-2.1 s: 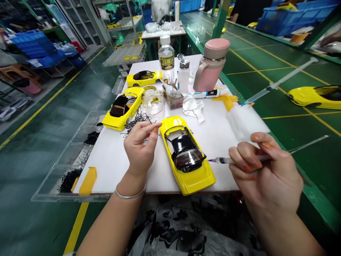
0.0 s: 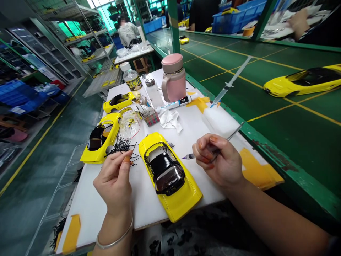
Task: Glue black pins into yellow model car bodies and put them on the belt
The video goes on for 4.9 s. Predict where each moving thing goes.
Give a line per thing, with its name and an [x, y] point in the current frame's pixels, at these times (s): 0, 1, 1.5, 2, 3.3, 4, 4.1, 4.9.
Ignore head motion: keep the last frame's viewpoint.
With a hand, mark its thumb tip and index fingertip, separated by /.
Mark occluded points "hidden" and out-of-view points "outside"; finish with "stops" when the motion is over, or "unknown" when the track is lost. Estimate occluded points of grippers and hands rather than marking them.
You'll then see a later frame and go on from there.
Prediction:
short clear glue syringe: [205, 154] [251, 100] [249, 104] stops
metal tweezers: [230, 137] [278, 80] [244, 150] [201, 240] [198, 191] [197, 187] [196, 187] [199, 180]
thin black pin: [129, 151] hidden hidden [180, 238] [180, 188] [179, 183] [178, 183] [181, 182]
right hand: [209, 137]/[204, 149] [259, 70]/[237, 90] outside/[198, 245] [203, 240]/[199, 235] [189, 184]/[182, 191] [188, 184]/[181, 188] [188, 183]/[181, 188] [196, 175]/[184, 177]

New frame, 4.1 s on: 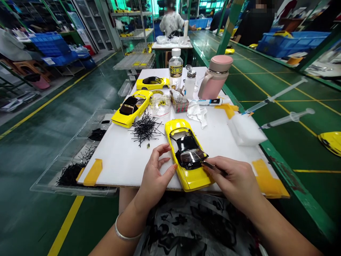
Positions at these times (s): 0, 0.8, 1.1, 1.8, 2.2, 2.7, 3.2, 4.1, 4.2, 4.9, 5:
metal tweezers: [216, 169] [219, 166] [214, 170] [227, 166] [219, 174] [245, 151] [213, 128] [216, 132] [217, 131] [221, 138] [222, 136]
left hand: [176, 163]/[169, 147] [183, 163]/[173, 135] [182, 165]/[174, 135] [182, 163]/[172, 136] [176, 159]/[164, 135] [179, 159]/[168, 139] [167, 157]/[160, 143] [167, 158]/[160, 144] stops
right hand: [209, 164]/[202, 167] [217, 161]/[207, 159] [217, 165]/[203, 163] [219, 164]/[205, 160] [206, 170]/[195, 164] [238, 138]/[219, 147] [200, 131]/[198, 132] [202, 134]/[202, 135] [203, 133]/[202, 135] [209, 140]/[207, 140] [210, 139]/[208, 138]

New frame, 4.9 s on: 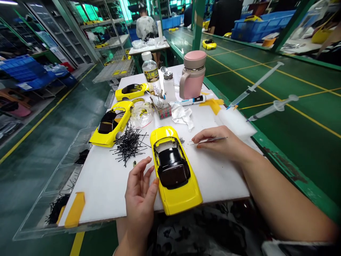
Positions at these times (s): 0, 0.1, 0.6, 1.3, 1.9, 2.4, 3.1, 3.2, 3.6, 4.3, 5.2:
metal tweezers: [209, 141] [210, 138] [269, 160] [265, 178] [264, 179] [266, 178] [263, 169] [262, 169] [264, 169] [264, 170] [264, 179]
right hand: [197, 146]/[195, 145] [198, 144]/[196, 143] [237, 161]/[234, 156] [242, 172]/[237, 173] [242, 173]/[236, 174] [241, 172]/[236, 173] [237, 166]/[236, 166] [238, 166]/[237, 166] [240, 166]/[236, 166] [240, 167]/[235, 165] [243, 173]/[236, 173]

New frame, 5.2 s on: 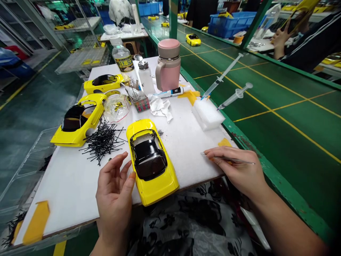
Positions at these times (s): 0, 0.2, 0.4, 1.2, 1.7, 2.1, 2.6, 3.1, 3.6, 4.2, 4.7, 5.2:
metal tweezers: [228, 159] [234, 156] [235, 152] [232, 152] [232, 154] [232, 154] [231, 154] [224, 165] [190, 178] [187, 179] [198, 162] [171, 160]
right hand: [213, 156]/[207, 157] [216, 153]/[210, 154] [216, 152]/[212, 151] [215, 151]/[211, 151] [214, 153]/[210, 153] [213, 152]/[209, 152] [213, 153]/[209, 153] [206, 159]/[199, 161] [177, 162]/[168, 161] [174, 164]/[164, 163] [183, 155]/[174, 154] [178, 159]/[166, 148]

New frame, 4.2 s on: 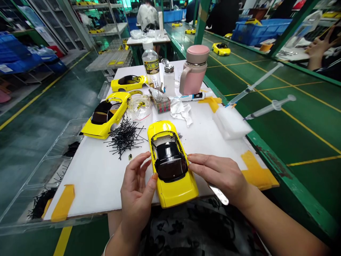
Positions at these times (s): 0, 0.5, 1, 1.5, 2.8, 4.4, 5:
yellow model car body: [171, 163] [171, 163] [171, 163] [171, 163] [155, 171] hidden hidden
metal tweezers: [213, 188] [225, 173] [191, 166] [192, 169] [182, 145] hidden hidden
left hand: [155, 173]/[146, 157] [155, 173]/[147, 157] [155, 173]/[146, 157] [155, 173]/[145, 157] [130, 168]/[123, 153] unknown
right hand: [199, 170]/[187, 168] [207, 162]/[198, 160] [198, 165]/[186, 152] [198, 168]/[185, 155] [168, 157]/[186, 159] unknown

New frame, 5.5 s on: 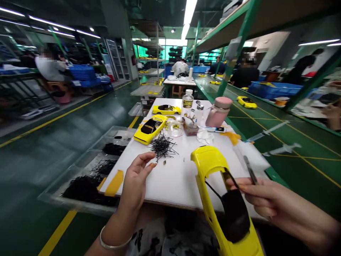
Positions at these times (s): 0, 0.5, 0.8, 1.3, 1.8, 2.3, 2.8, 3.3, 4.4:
yellow model car body: [226, 203] [200, 185] [200, 183] [200, 183] [203, 184] [202, 181] [209, 186] [217, 192] [199, 190]
short clear glue syringe: [282, 150] [282, 150] [282, 150] [282, 150] [276, 148] [305, 156] [275, 179] [335, 218] [230, 215]
metal tweezers: [250, 171] [220, 162] [241, 162] [336, 183] [318, 171] [304, 162] [276, 170] outside [267, 218]
thin black pin: hidden hidden [173, 149] [167, 134] hidden hidden hidden hidden [176, 136]
left hand: [155, 163]/[153, 157] [162, 158]/[166, 160] [168, 156]/[171, 160] [169, 136]/[166, 136] [197, 185]/[205, 168] [206, 196]/[219, 192] unknown
right hand: [239, 185]/[232, 185] [210, 170]/[206, 167] [225, 169]/[219, 165] [292, 167]/[304, 160] [264, 153]/[267, 151] [293, 152]/[289, 153] [265, 172]/[266, 169] [316, 210]/[316, 205] [240, 201]/[245, 210]

